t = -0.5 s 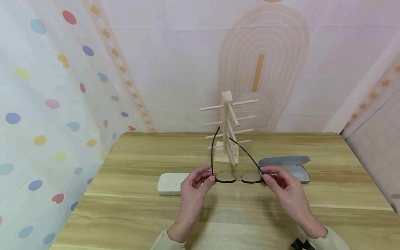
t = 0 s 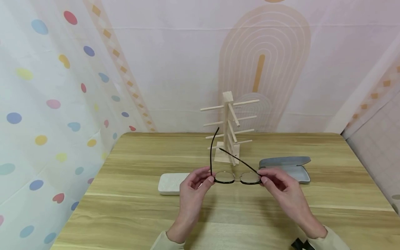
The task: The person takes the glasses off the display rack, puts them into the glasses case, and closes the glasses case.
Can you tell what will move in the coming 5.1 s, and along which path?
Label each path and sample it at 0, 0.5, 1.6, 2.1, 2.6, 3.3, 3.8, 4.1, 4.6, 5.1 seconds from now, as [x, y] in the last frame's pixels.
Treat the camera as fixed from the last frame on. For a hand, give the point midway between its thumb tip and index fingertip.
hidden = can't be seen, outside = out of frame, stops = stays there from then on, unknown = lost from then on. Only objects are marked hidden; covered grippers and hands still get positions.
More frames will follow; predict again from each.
black-framed glasses: [238, 177] [235, 178] [233, 180] [233, 181] [234, 181] [235, 182] [244, 178] [251, 177] [260, 177] [269, 176]
left hand: [203, 173] [201, 174] [200, 177] [201, 179] [202, 181] [204, 183] [211, 179] [218, 179] [226, 177] [235, 174]
right hand: [250, 175] [247, 178] [245, 180] [245, 180] [246, 180] [247, 178] [257, 174] [264, 174] [274, 174] [283, 172]

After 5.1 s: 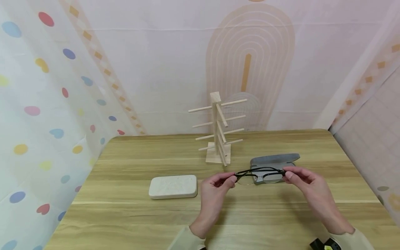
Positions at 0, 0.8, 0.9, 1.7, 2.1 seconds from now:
black-framed glasses: [259, 175] [272, 173] [273, 173] [276, 170] [276, 170]
left hand: [226, 175] [239, 174] [240, 173] [245, 169] [246, 167]
right hand: [273, 170] [285, 167] [285, 167] [286, 164] [285, 163]

